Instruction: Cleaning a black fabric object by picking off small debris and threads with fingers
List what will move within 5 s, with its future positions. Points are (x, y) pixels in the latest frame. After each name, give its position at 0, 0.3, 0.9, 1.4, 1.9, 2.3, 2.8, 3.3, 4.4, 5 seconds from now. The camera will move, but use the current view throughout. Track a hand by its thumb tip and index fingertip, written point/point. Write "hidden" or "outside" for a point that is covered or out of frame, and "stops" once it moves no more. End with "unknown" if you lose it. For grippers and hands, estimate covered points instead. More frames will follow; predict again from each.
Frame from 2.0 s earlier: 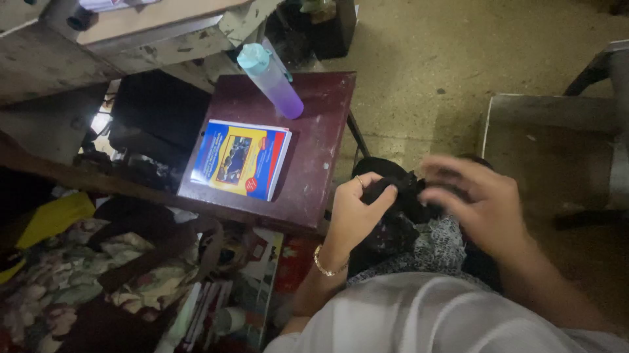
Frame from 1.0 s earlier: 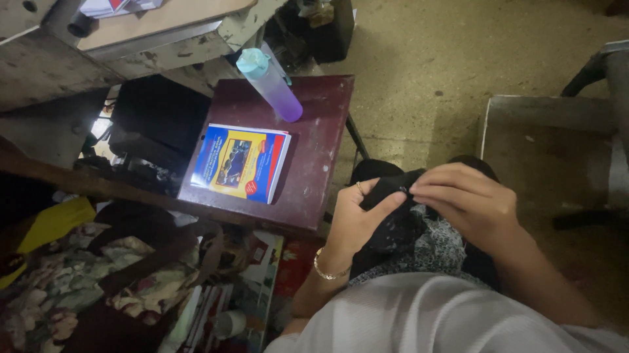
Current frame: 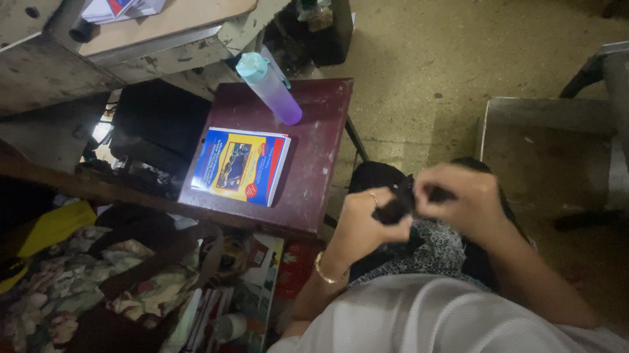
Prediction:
black fabric piece with white specks: (400, 208) (400, 206) (396, 205) (395, 205) (397, 205) (397, 211) (397, 202) (392, 192) (410, 196) (437, 198)
left hand: (413, 221)/(404, 208) (400, 202)/(398, 195) (404, 204)/(402, 191) (408, 201)/(399, 196) (408, 206)/(393, 205) (404, 211)/(385, 219) (388, 191)/(376, 186) (384, 179)/(380, 179) (385, 186)/(388, 181) (433, 204)/(429, 192)
right hand: (408, 198)/(412, 190) (440, 188)/(436, 187) (413, 203)/(412, 197) (408, 201)/(407, 196) (406, 203)/(408, 199) (403, 194)/(403, 195) (458, 134)/(447, 134) (435, 122)/(438, 118) (439, 162)/(431, 162) (462, 163)/(457, 160)

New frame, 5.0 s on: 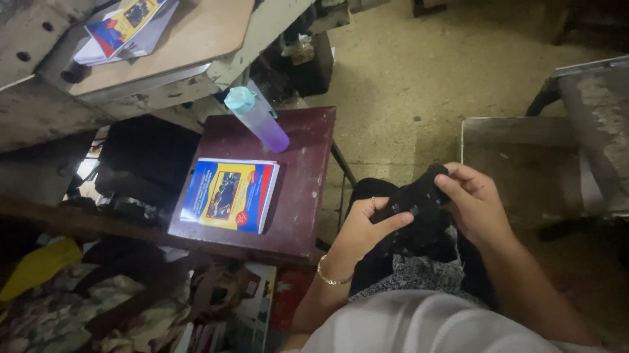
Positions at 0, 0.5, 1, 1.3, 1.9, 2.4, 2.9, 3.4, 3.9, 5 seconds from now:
black fabric piece with white specks: (418, 214) (430, 211) (441, 212) (441, 210) (410, 200) (404, 191) (405, 188) (414, 196) (430, 209) (431, 212)
left hand: (414, 218)/(410, 208) (424, 211)/(421, 213) (431, 218)/(428, 217) (434, 221)/(435, 214) (421, 195)/(419, 195) (416, 195)/(395, 219) (416, 197)/(392, 221) (415, 200)/(398, 225) (425, 200)/(422, 211) (418, 208)/(421, 199)
right hand: (437, 179)/(433, 177) (452, 174)/(445, 168) (463, 175)/(453, 169) (451, 175)/(445, 171) (424, 203)/(426, 198) (419, 191)/(424, 190) (427, 190)/(428, 189) (429, 193)/(434, 191) (430, 186)/(425, 179) (435, 194)/(438, 185)

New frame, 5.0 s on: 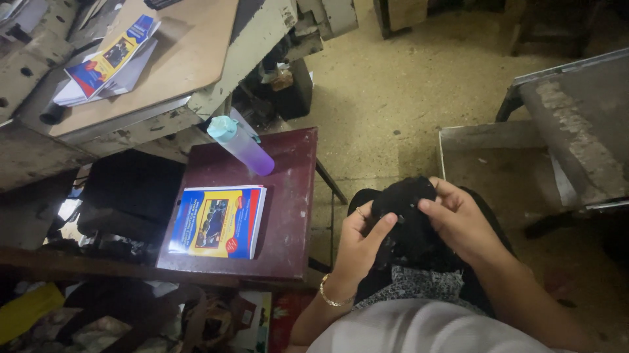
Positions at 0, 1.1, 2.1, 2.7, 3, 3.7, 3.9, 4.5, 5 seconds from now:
black fabric piece with white specks: (409, 218) (405, 214) (416, 204) (414, 205) (416, 203) (406, 204) (403, 205) (414, 205) (411, 201)
left hand: (396, 215)/(398, 206) (392, 211)/(386, 216) (404, 213)/(396, 209) (401, 214)/(399, 211) (400, 206)/(403, 209) (389, 216)/(401, 217) (391, 219)/(399, 223) (327, 177)/(336, 172) (302, 188)/(294, 156)
right hand: (411, 201)/(413, 192) (406, 216)/(411, 186) (408, 209)/(425, 181) (404, 207)/(417, 182) (409, 202)/(423, 181) (398, 203)/(402, 188) (399, 197)/(404, 189) (418, 187)/(423, 175) (408, 187)/(418, 172)

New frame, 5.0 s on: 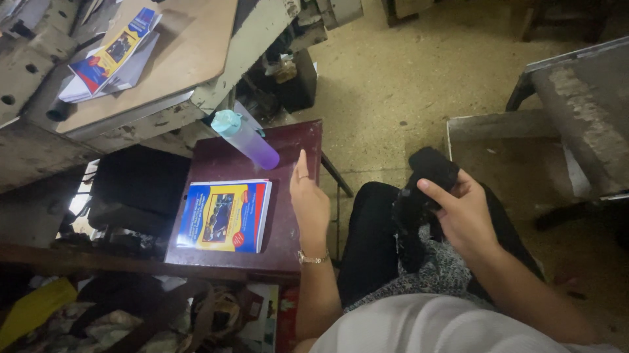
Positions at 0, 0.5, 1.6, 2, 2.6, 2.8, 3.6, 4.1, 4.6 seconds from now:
left hand: (309, 184)/(300, 151) (402, 194)/(397, 194) (401, 196)/(401, 198) (400, 205)/(396, 203) (399, 207)/(395, 210) (396, 207)/(393, 210) (406, 204)/(401, 200) (379, 195)/(372, 195) (327, 175)/(321, 179)
right hand: (418, 182)/(428, 166) (412, 191)/(432, 185) (410, 200)/(425, 191) (405, 209)/(423, 198) (403, 206)/(412, 187) (409, 207)/(413, 186) (415, 199)/(422, 182) (422, 196)/(414, 178) (429, 189)/(417, 181)

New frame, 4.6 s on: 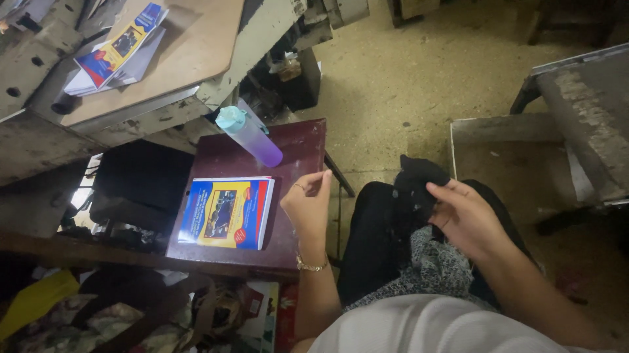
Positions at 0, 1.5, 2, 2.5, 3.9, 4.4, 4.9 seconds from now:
black fabric piece with white specks: (414, 196) (410, 216) (410, 236) (400, 219) (400, 208) (404, 219) (395, 214)
left hand: (332, 172)/(326, 176) (412, 216)/(406, 214) (412, 221)/(411, 225) (410, 208)/(407, 211) (402, 196)/(397, 201) (389, 202)/(362, 235) (397, 199)/(395, 207)
right hand: (434, 188)/(422, 181) (416, 217)/(414, 177) (407, 219)/(400, 198) (413, 204)/(414, 206) (406, 190)/(412, 190) (430, 190)/(430, 188) (397, 195)/(400, 194)

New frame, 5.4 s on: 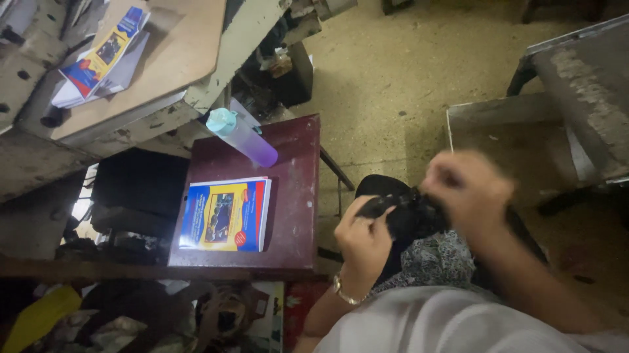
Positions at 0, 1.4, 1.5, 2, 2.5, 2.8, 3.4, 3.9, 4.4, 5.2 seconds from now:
black fabric piece with white specks: (407, 214) (414, 209) (413, 208) (409, 209) (416, 210) (412, 212) (416, 212) (430, 208) (421, 221) (410, 214)
left hand: (395, 197)/(387, 209) (394, 194)/(400, 174) (395, 195)/(403, 178) (379, 193)/(396, 179) (385, 194)/(391, 196) (393, 195)/(402, 192) (394, 201)/(398, 205) (398, 216)/(397, 223) (407, 211)/(408, 215) (385, 187)/(384, 203)
right hand: (420, 173)/(432, 172) (422, 174)/(427, 176) (414, 175)/(408, 175) (418, 178)/(412, 184) (435, 169)/(423, 173) (411, 219)/(412, 171) (432, 179)/(423, 161) (445, 169)/(440, 155) (419, 224)/(404, 186) (402, 212)/(404, 171)

